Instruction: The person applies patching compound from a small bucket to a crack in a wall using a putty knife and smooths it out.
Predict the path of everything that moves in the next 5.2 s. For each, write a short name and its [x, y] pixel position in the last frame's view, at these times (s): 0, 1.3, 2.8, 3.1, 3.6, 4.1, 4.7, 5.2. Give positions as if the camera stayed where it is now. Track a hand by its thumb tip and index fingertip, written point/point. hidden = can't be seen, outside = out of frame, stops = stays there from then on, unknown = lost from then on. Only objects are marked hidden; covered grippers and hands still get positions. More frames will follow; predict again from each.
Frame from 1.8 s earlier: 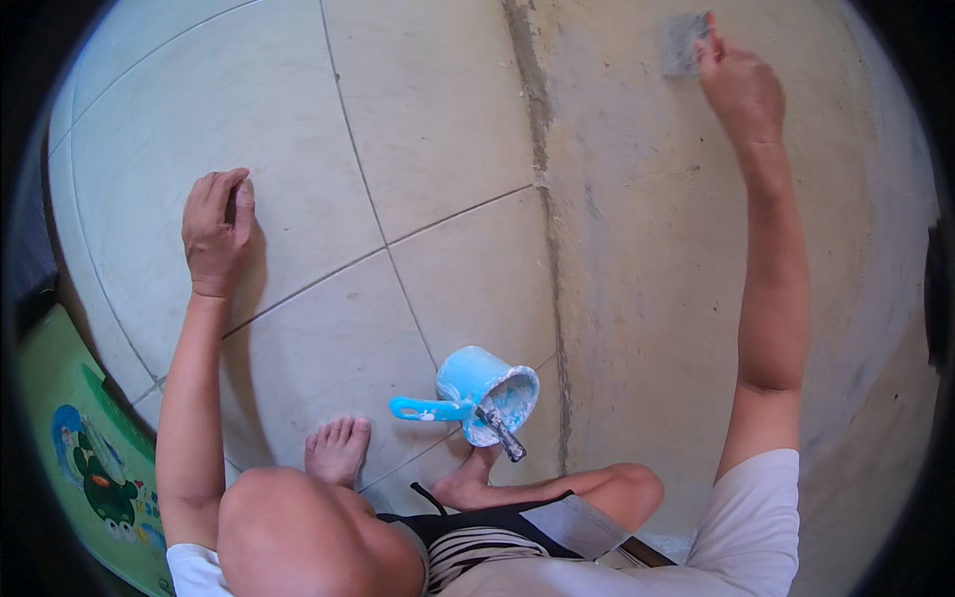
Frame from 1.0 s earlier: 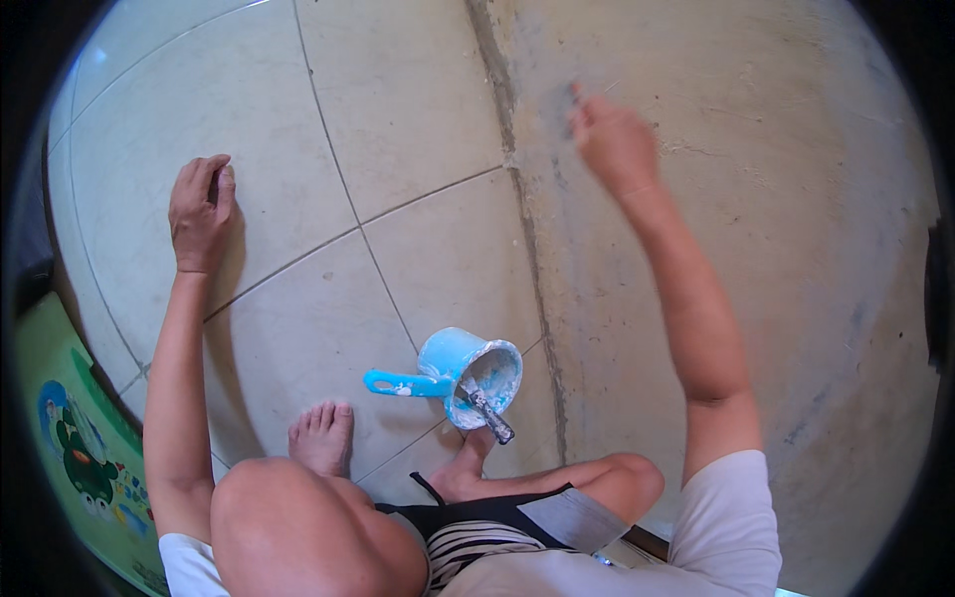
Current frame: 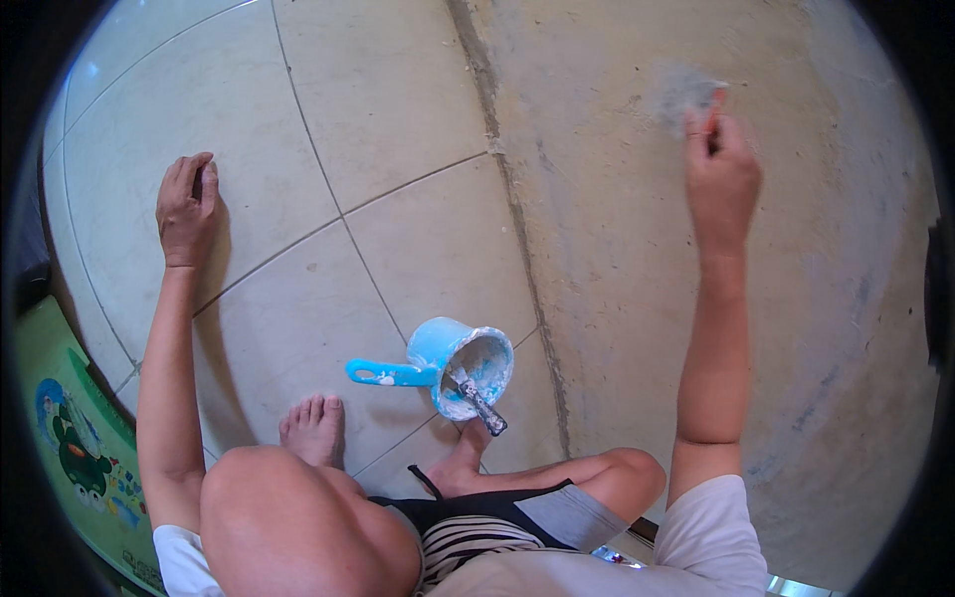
wide metal scraper with orange grip: [689, 99] [550, 220] [644, 263] [592, 235] [571, 279] [547, 215] [542, 268] [572, 338]
left hand: [209, 165]/[208, 158] [223, 158]/[224, 147] [211, 163]/[209, 154] [223, 158]/[220, 150] [215, 160]/[213, 150] [220, 161]/[215, 151] [210, 156]/[210, 144] [211, 161]/[206, 153]
right hand: [688, 121]/[703, 102] [550, 227]/[558, 216] [639, 279]/[643, 283] [590, 246]/[597, 241] [572, 289]/[579, 284] [539, 235]/[544, 247] [535, 290]/[534, 303] [565, 350]/[557, 360]

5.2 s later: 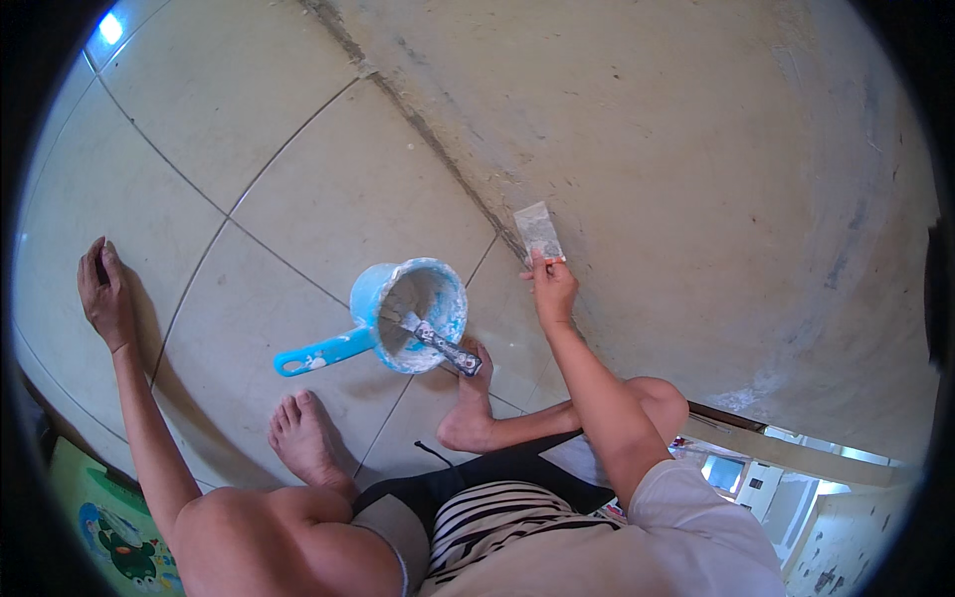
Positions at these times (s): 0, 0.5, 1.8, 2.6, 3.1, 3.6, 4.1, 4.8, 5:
wide metal scraper with orange grip: [539, 234] [540, 211] [324, 167] [258, 207] [290, 260] [279, 252] [265, 254] stops
narrow putty knife with black handle: [431, 337] [431, 337] hidden [432, 338] [429, 323] [437, 320] [444, 319] [449, 312] [456, 312]
left hand: [107, 250]/[103, 246] [112, 245]/[106, 241] [281, 255]/[308, 233] [243, 273]/[253, 276] [277, 314]/[287, 316] [271, 303]/[273, 303] [258, 306]/[263, 304] stops
right hand: [534, 250]/[532, 264] [537, 228]/[537, 242] [321, 211]/[321, 236] [450, 331]/[474, 306] [439, 344]/[448, 314] [456, 350]/[451, 323] [460, 344]/[462, 324] [464, 332]/[463, 308] [476, 334]/[473, 307]

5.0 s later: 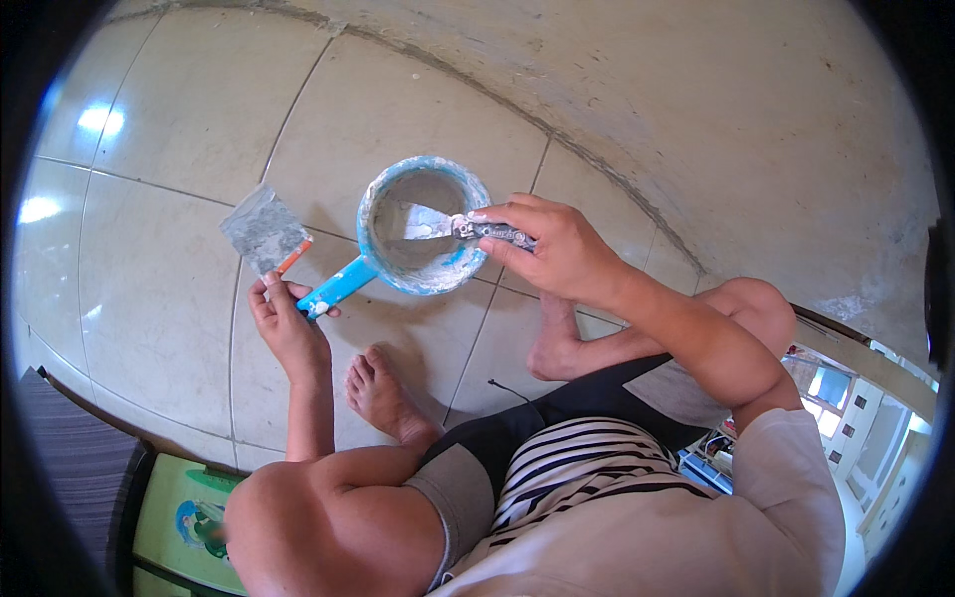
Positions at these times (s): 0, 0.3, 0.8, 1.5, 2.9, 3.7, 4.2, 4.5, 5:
small blue bucket with long handle: [424, 225] [426, 228] [417, 231] [414, 235] [405, 240] [405, 243] [400, 243] [403, 241] [408, 238]
narrow putty knife with black handle: [464, 227] [479, 229] [556, 170] [576, 152] [610, 143] [601, 145] [614, 154] [591, 146] [569, 131]
right hand: [491, 248]/[483, 218] [506, 245]/[501, 223] [587, 203]/[580, 197] [594, 165]/[590, 167] [630, 163]/[632, 163] [624, 154]/[619, 157] [629, 169]/[627, 168] [608, 155]/[610, 155] [585, 139]/[588, 138]

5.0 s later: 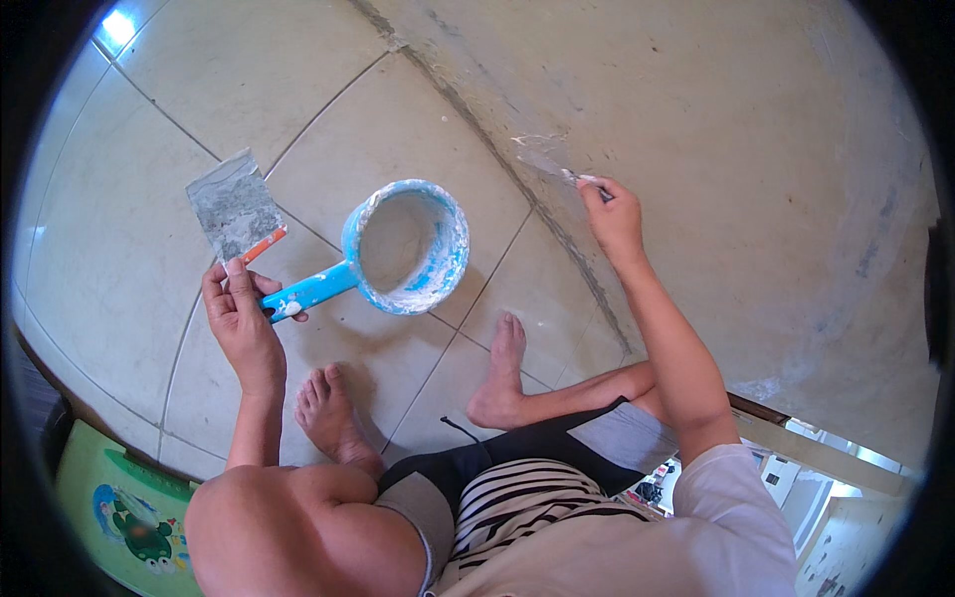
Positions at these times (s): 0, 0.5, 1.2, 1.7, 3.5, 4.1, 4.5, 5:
narrow putty knife with black handle: [569, 175] [565, 180] [581, 175] [572, 203] [629, 184] [637, 201] [595, 198] [582, 207]
right hand: [583, 185]/[584, 184] [579, 186]/[580, 187] [597, 186]/[595, 186] [596, 224]/[594, 207] [658, 224]/[645, 194] [662, 236]/[650, 207] [626, 225]/[613, 200] [624, 231]/[603, 197]

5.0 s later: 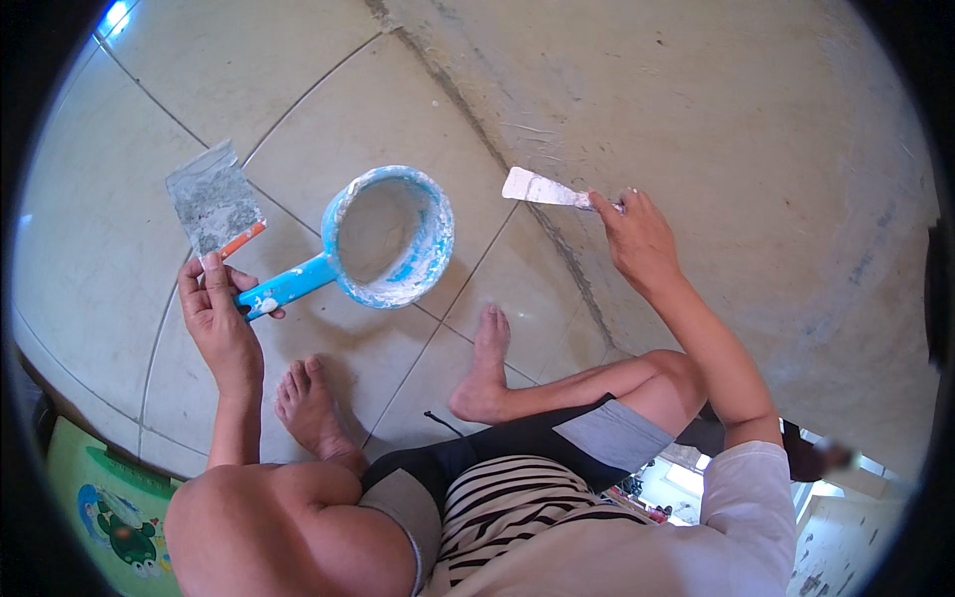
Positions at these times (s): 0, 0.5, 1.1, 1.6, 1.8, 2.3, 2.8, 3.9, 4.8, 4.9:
wide metal scraper with orange grip: [216, 201] [216, 199] [218, 197] [217, 198] [215, 201] [227, 190] [237, 166] [504, 146] [546, 171] [565, 205]
narrow putty knife with black handle: [575, 199] [581, 164] [556, 193] [563, 196] [575, 220] [443, 255] [443, 247] [429, 245] stops
left hand: [209, 258]/[220, 257] [210, 256]/[222, 256] [209, 255]/[222, 256] [210, 254]/[222, 255] [210, 256]/[223, 258] [217, 253]/[228, 253] [217, 257]/[220, 262] [312, 299]/[291, 274] [316, 307]/[297, 277] [311, 309]/[292, 279]
right hand: [618, 224]/[597, 189] [623, 200]/[595, 164] [581, 226]/[583, 201] [568, 223]/[576, 217] [578, 254]/[584, 249] [471, 277]/[483, 263] [270, 267]/[272, 215] [503, 165]/[506, 183] [547, 191]/[549, 208] [560, 219]/[562, 233]

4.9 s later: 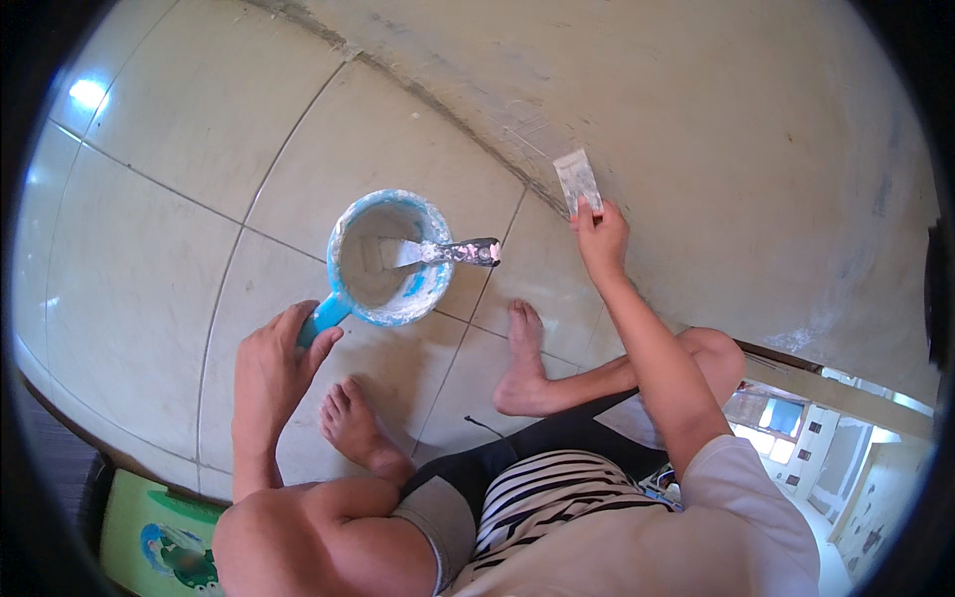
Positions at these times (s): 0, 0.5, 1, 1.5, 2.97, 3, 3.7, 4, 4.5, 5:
wide metal scraper with orange grip: [577, 184] [539, 151] [521, 140] [552, 148] [542, 140] [546, 136] [527, 167] [563, 148] [530, 130] [507, 117]
right hand: [574, 199]/[581, 213] [542, 154]/[552, 154] [529, 150]/[533, 143] [558, 160]/[562, 154] [545, 154]/[551, 148] [551, 149]/[557, 144] [530, 173]/[538, 171] [559, 160]/[567, 157] [537, 139]/[545, 137] [513, 126]/[523, 123]

